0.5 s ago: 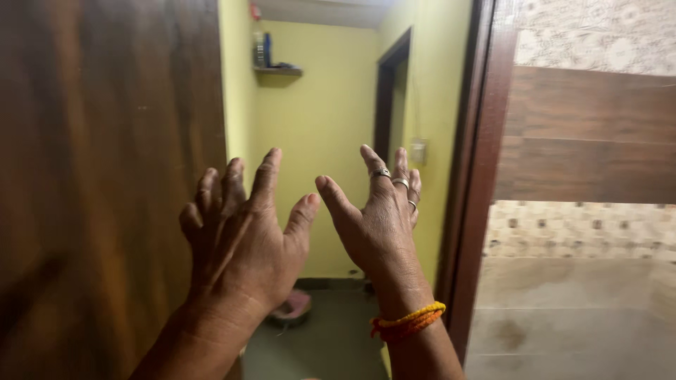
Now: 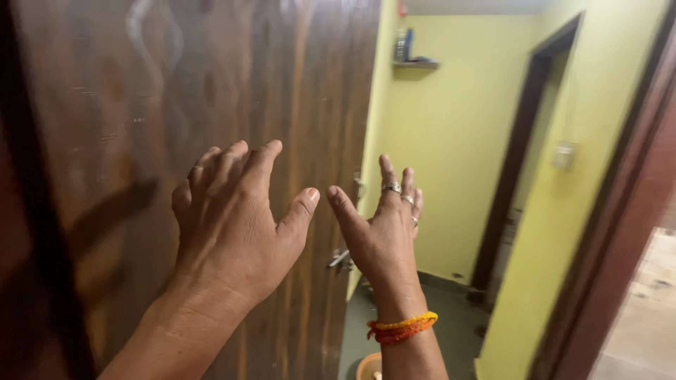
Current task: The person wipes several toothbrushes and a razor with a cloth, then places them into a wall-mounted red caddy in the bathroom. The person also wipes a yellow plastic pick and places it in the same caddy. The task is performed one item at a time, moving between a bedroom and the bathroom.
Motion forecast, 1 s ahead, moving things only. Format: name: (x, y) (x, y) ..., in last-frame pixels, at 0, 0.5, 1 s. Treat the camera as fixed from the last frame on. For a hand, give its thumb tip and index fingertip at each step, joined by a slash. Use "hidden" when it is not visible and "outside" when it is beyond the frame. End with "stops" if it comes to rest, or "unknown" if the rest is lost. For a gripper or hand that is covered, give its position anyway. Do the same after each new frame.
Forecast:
left hand: (309, 199)/(269, 143) (164, 284)/(94, 236) outside
right hand: (329, 196)/(389, 160) (175, 283)/(230, 209) outside

